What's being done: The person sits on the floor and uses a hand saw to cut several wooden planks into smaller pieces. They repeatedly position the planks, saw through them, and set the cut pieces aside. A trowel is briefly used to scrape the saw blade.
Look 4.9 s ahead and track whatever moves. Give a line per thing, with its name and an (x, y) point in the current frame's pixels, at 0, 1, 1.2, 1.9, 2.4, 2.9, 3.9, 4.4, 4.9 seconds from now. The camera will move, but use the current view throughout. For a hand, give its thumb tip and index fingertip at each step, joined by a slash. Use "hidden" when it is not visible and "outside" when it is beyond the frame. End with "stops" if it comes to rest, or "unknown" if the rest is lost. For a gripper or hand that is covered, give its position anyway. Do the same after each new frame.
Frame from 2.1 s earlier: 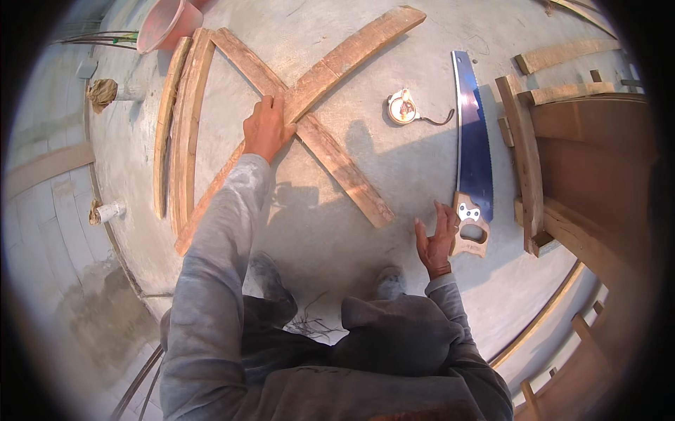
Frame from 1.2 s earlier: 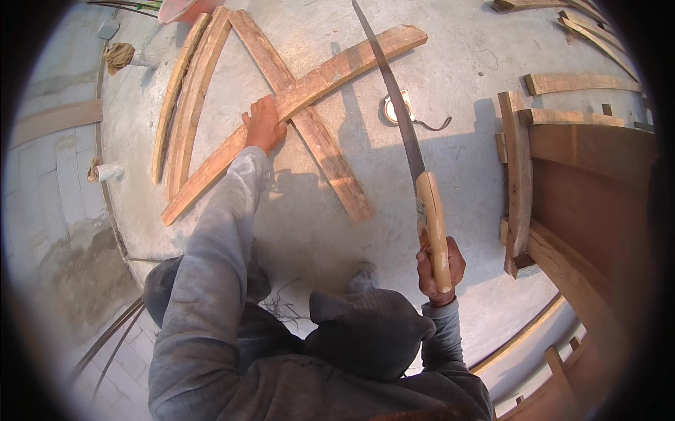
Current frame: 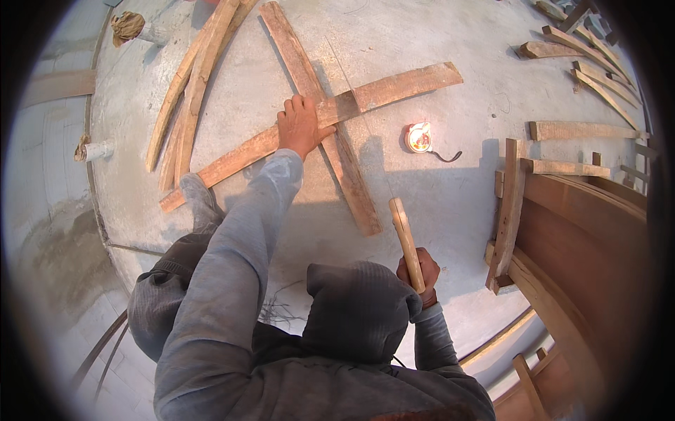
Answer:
blue hand saw with wooden handle: (384, 171) (356, 100) (393, 211) (370, 112) (365, 95) (362, 96) (358, 97) (359, 103) (361, 121)
reddish wooden plank: (306, 119) (315, 118) (316, 118) (324, 113) (323, 110) (322, 113) (320, 116) (319, 111) (316, 110)
left hand: (331, 130)/(311, 105) (334, 125)/(330, 98) (333, 120)/(329, 98) (338, 119)/(334, 98) (334, 121)/(332, 99) (338, 116)/(333, 95) (334, 118)/(333, 99) (334, 116)/(330, 94) (332, 125)/(326, 98)
right hand: (398, 254)/(406, 252) (374, 184)/(378, 179) (407, 297)/(410, 291) (386, 205)/(390, 202) (381, 191)/(385, 188) (380, 187)/(385, 185) (375, 196)/(383, 188) (377, 204)/(384, 192) (377, 222)/(385, 212)

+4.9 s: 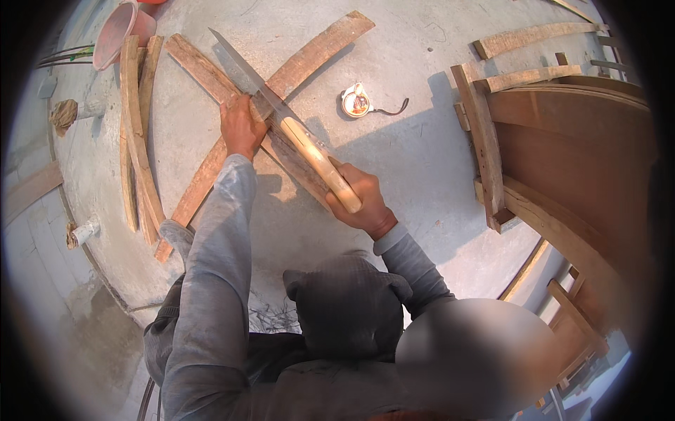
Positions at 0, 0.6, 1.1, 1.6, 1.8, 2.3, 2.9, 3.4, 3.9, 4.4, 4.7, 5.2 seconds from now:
blue hand saw with wooden handle: (281, 112) (331, 168) (337, 176) (335, 171) (268, 84) (275, 98) (311, 142) (322, 157) (319, 147) (290, 108) (318, 148) (290, 111)
reddish wooden plank: (249, 116) (244, 119) (244, 120) (243, 120) (251, 108) (247, 110) (239, 112) (234, 110) stops
left hand: (269, 123)/(253, 101) (260, 118)/(245, 97) (265, 119)/(246, 96) (260, 117)/(242, 96) (269, 114)/(254, 92) (265, 113)/(249, 91) (258, 114)/(242, 91) (252, 111)/(235, 90) stops
right hand: (338, 203)/(342, 190) (382, 253)/(385, 247) (387, 261)/(390, 254) (384, 244)/(384, 239) (321, 170)/(326, 155) (328, 178)/(328, 155) (359, 213)/(358, 202) (371, 226)/(372, 214) (364, 211)/(366, 200) (351, 187)/(351, 182) (368, 216)/(366, 206) (350, 190)/(352, 179)

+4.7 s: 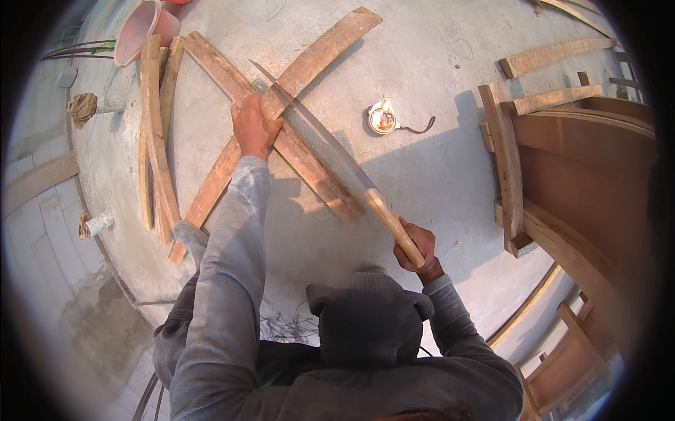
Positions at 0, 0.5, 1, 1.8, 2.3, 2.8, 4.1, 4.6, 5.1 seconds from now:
blue hand saw with wooden handle: (344, 160) (317, 121) (304, 105) (312, 103) (455, 105) (445, 116) stops
reddish wooden plank: (259, 116) (260, 112) (258, 110) (224, 163) (217, 163) (230, 152) (220, 170) (233, 156) (245, 146)
left hand: (277, 113)/(259, 91) (280, 114)/(262, 93) (279, 111)/(260, 87) (280, 114)/(259, 92) (280, 111)/(258, 83) (259, 135)/(254, 87) (220, 138)/(200, 120) (249, 159)/(234, 127) (255, 154)/(239, 124)
right hand: (389, 231)/(388, 221) (373, 204)/(376, 193) (366, 183)/(365, 176) (361, 169)/(363, 164) (446, 189)/(454, 181) (430, 208)/(435, 191) (375, 226)/(382, 197) (395, 246)/(404, 221) (439, 190)/(456, 156)

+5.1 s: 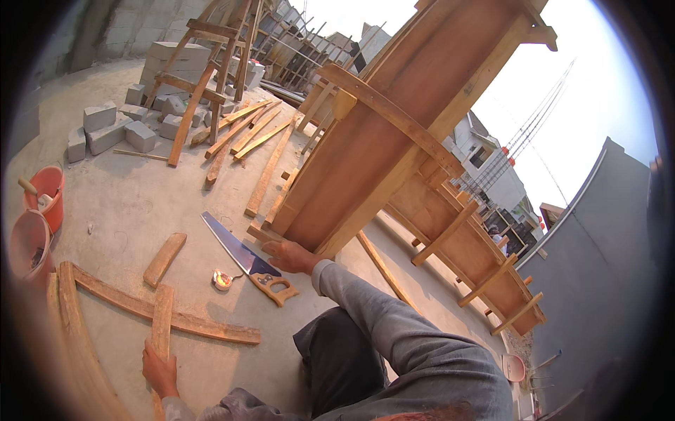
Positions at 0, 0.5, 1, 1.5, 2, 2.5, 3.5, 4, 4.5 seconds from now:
reddish wooden plank: (160, 356) (159, 365) (160, 371) (158, 375) (163, 350) stops
long weathered wooden plank: (270, 168) (270, 168) (270, 168) (270, 168) (270, 168) (260, 175) (238, 186) (215, 233) (167, 263)
left hand: (170, 361)/(145, 342) (173, 362)/(146, 342) (171, 366)/(146, 344) (169, 362)/(144, 341) (197, 307)/(189, 283) (209, 306)/(187, 284) (211, 305)/(190, 282) (196, 306)/(176, 296) (116, 405)/(91, 384)
right hand: (274, 269)/(266, 253) (243, 338)/(229, 327) (240, 367)/(224, 358) (243, 322)/(227, 311) (239, 240)/(240, 230) (237, 214)/(249, 204) (226, 225)/(223, 218) (191, 342)/(177, 339) (201, 339)/(183, 337)

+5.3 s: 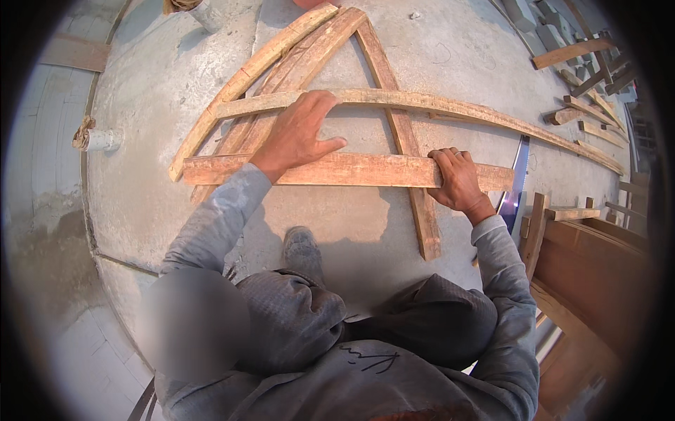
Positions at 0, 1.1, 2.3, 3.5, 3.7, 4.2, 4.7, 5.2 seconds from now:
blue hand saw with wooden handle: (513, 200) (513, 200) (513, 200) (513, 200) (503, 207) (500, 209) (498, 287) (495, 218)
reddish wooden plank: (359, 169) (338, 115) (327, 114) (322, 121) (331, 118) (323, 116) (317, 116) (305, 112)
long weathered wooden plank: (438, 105) (476, 118) (470, 119) (480, 137) (480, 137) (470, 135) stops
left hand: (337, 146)/(334, 108) (329, 128)/(331, 106) (330, 120)/(331, 109) (290, 140)/(299, 82) (351, 134)/(377, 83) (362, 130)/(368, 104) stops
right hand: (428, 185)/(429, 156) (447, 132)/(442, 102) (444, 129)/(432, 100) (474, 208)/(487, 197) (479, 244)/(497, 235) (470, 257)/(480, 252) (471, 344)/(474, 339) (467, 292)/(485, 276)

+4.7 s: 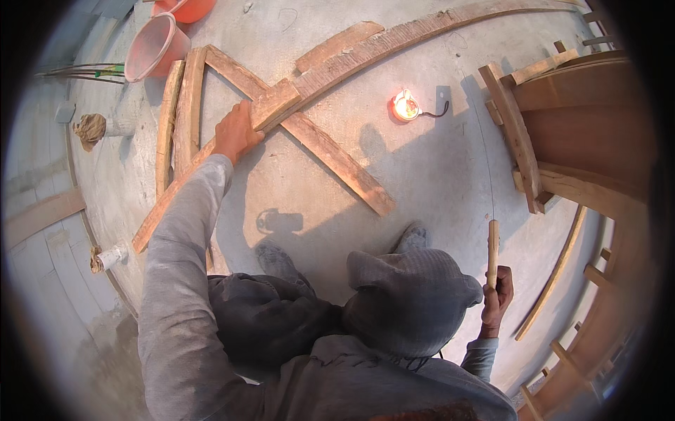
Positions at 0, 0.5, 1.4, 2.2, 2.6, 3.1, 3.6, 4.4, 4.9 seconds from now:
blue hand saw with wooden handle: (491, 200) (398, 133) (330, 139) (350, 175) (330, 147) (331, 155) (335, 153) (297, 89) (303, 105)
long weathered wooden plank: (332, 72) (331, 71) (327, 74) (323, 74) (313, 78) (315, 80) (314, 79) (322, 74) (317, 74)
right hand: (487, 284)/(492, 274) (409, 237)/(425, 207) (375, 225)/(378, 209) (392, 255)/(393, 242) (374, 231)/(375, 219) (371, 240)/(372, 222) (367, 227)/(365, 211) (326, 171)/(330, 154) (341, 189)/(344, 172)

